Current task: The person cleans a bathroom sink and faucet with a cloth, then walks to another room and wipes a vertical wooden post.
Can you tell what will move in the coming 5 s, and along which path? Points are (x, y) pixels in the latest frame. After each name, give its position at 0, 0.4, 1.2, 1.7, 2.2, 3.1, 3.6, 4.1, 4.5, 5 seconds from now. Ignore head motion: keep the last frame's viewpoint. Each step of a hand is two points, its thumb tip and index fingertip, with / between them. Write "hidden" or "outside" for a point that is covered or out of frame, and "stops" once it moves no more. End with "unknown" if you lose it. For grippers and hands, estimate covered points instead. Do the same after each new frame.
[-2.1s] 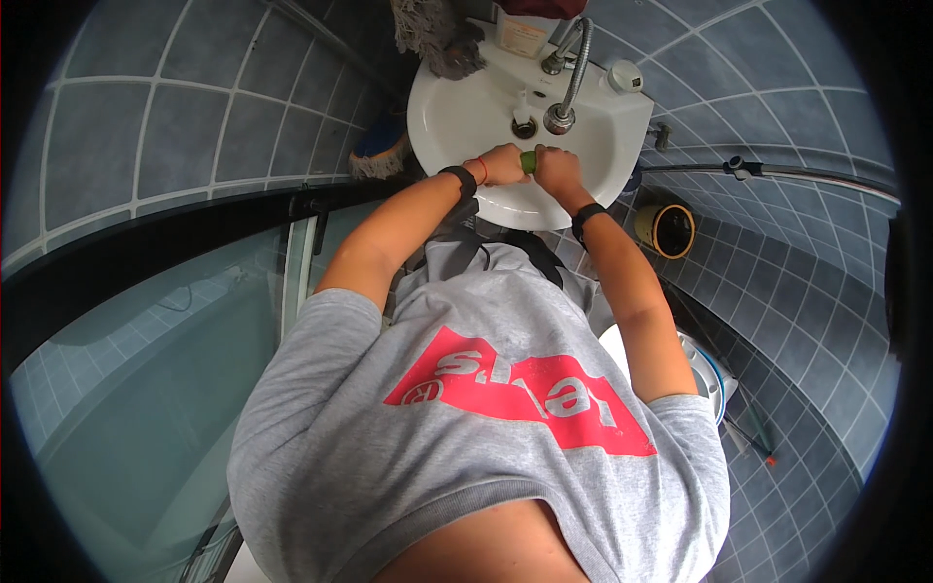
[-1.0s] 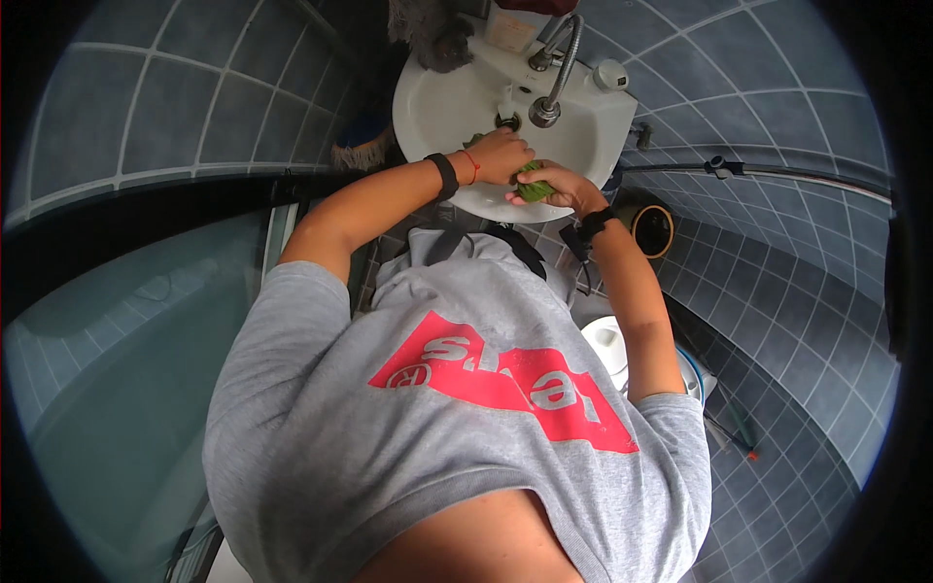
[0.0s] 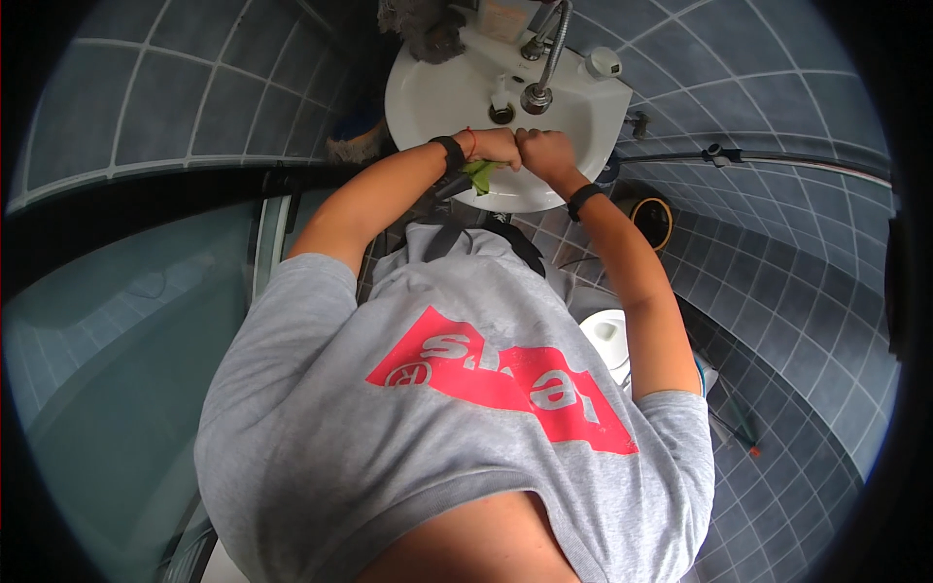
green cloth: (484, 172) (501, 156) (503, 165) (477, 183) (477, 185) (542, 155) (474, 219) (356, 378) (344, 483) (357, 526)
left hand: (519, 167)/(510, 163) (504, 178)/(499, 175) (499, 166)/(497, 162) (514, 169)/(512, 167) (515, 167)/(504, 165) (523, 159)/(523, 135) (458, 239)/(444, 228) (351, 404)/(332, 403) (343, 500)/(333, 500) (360, 533)/(356, 535)
right hand: (522, 149)/(527, 142) (513, 160)/(520, 150) (508, 177)/(515, 172) (517, 151)/(519, 143) (512, 148)/(515, 137) (559, 165)/(563, 136) (502, 227)/(494, 200) (368, 359)/(360, 342) (334, 468)/(348, 457) (352, 519)/(341, 516)

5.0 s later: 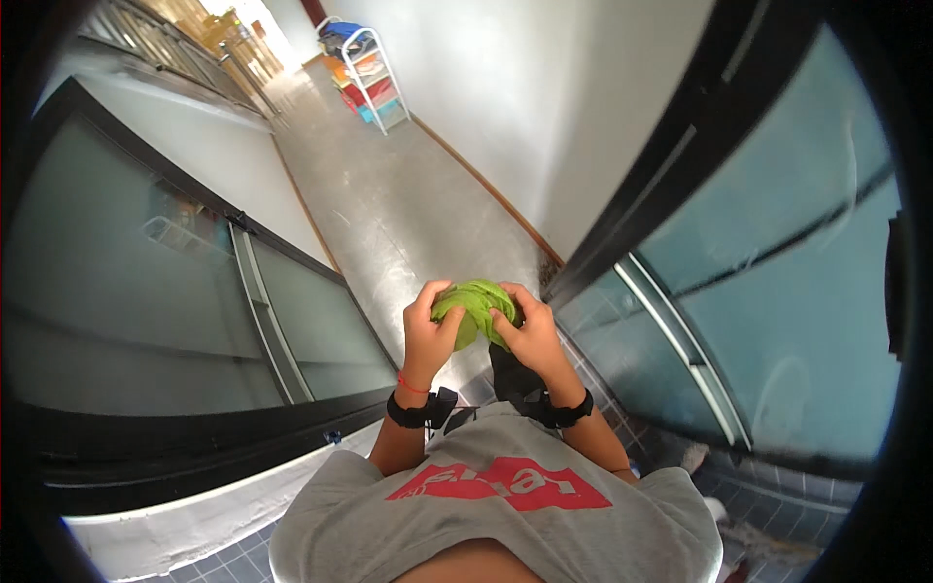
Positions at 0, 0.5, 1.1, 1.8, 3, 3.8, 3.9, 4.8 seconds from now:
green cloth: (474, 306) (385, 150) (294, 89) (283, 54) (271, 17) outside outside outside
left hand: (459, 302)/(453, 286) (370, 147)/(365, 140) (280, 91)/(278, 87) (261, 58)/(262, 50) (248, 24)/(250, 22) (267, 6)/(267, 4) (271, 2)/(271, 1) outside
right hand: (495, 311)/(500, 288) (399, 152)/(402, 147) (310, 84)/(310, 82) (300, 50)/(301, 55) (284, 14)/(285, 14) outside outside outside

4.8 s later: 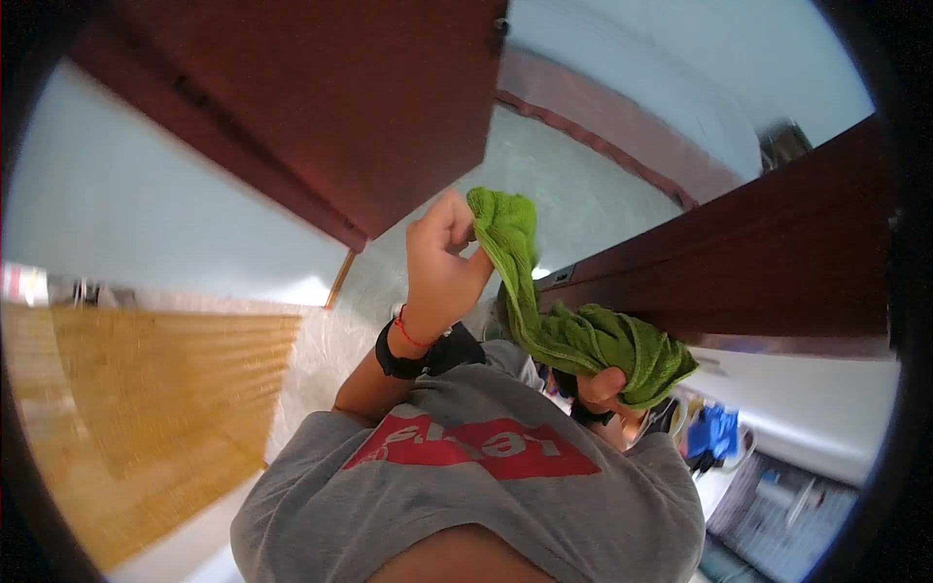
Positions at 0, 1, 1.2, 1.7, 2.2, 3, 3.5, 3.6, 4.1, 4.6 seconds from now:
green cloth: (561, 328) (673, 306) (699, 304) (691, 334) (684, 317) (724, 311) (731, 300) (726, 307) (709, 309) (702, 297)
left hand: (503, 231)/(472, 232) (656, 242)/(688, 241) (680, 284)/(720, 273) (669, 327)/(713, 319) (666, 302)/(701, 302) (703, 300)/(740, 292) (710, 306)/(759, 284) (705, 313)/(757, 281) (688, 322)/(726, 297) (685, 312)/(728, 275)
right hand: (624, 347)/(637, 330) (656, 352)/(698, 387) (657, 312)/(712, 344) (656, 335)/(694, 350) (648, 342)/(690, 359) (684, 330)/(724, 347) (708, 325)/(741, 392) (701, 326)/(735, 394) (680, 325)/(715, 352) (686, 319)/(721, 340)

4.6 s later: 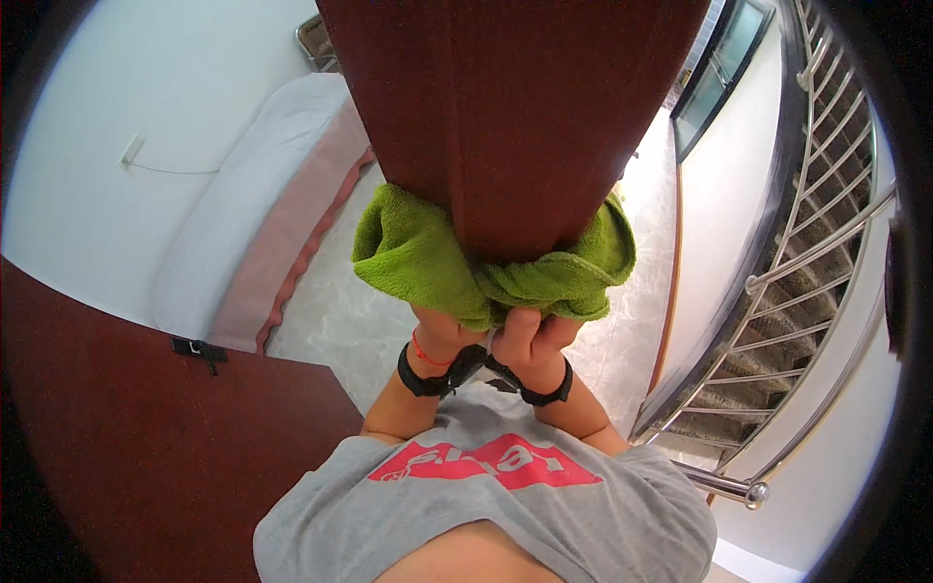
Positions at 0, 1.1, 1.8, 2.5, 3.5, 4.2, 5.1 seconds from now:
green cloth: (484, 277) (495, 275) (511, 208) (499, 269) (510, 271) (517, 241) (541, 290)
left hand: (498, 293)/(458, 231) (505, 285)/(471, 216) (506, 251)/(474, 175) (502, 285)/(491, 244) (474, 280)/(429, 256) (476, 288)/(417, 237) (465, 234)/(424, 211)
right hand: (508, 305)/(534, 254) (530, 306)/(565, 247) (534, 298)/(552, 203) (535, 329)/(541, 269) (541, 336)/(527, 318) (515, 358)/(515, 325) (577, 369)/(582, 323)

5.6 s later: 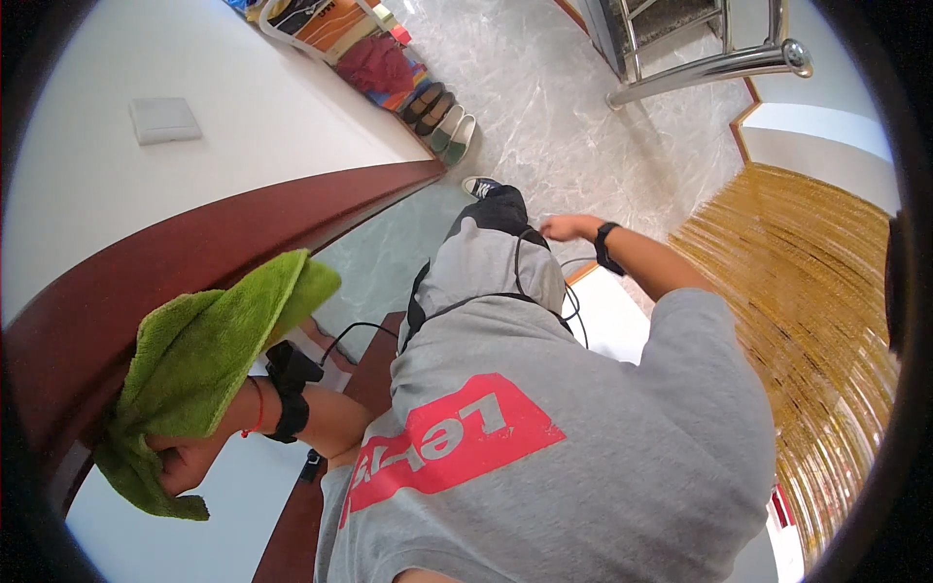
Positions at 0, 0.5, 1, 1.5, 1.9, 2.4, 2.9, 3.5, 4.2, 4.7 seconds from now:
green cloth: (197, 357) (208, 353) (198, 358) (206, 346) (160, 413) (134, 372) (90, 380) (135, 351) (138, 345) (217, 290)
left hand: (122, 436)/(127, 426) (129, 434)/(136, 427) (141, 417)/(146, 412) (154, 388)/(142, 391) (150, 384)/(129, 398) (138, 333)/(97, 373) (113, 369)/(58, 402) (157, 298)/(85, 332) (159, 323)/(98, 346) (212, 296)/(177, 299)
right hand: (543, 239)/(537, 240) (580, 302)/(584, 317) (574, 178)/(585, 190) (211, 248)/(238, 201) (213, 544)/(195, 505) (192, 434)/(223, 431) (190, 370)/(108, 331) (185, 358)/(111, 342) (191, 359)/(105, 302) (249, 298)/(186, 246)

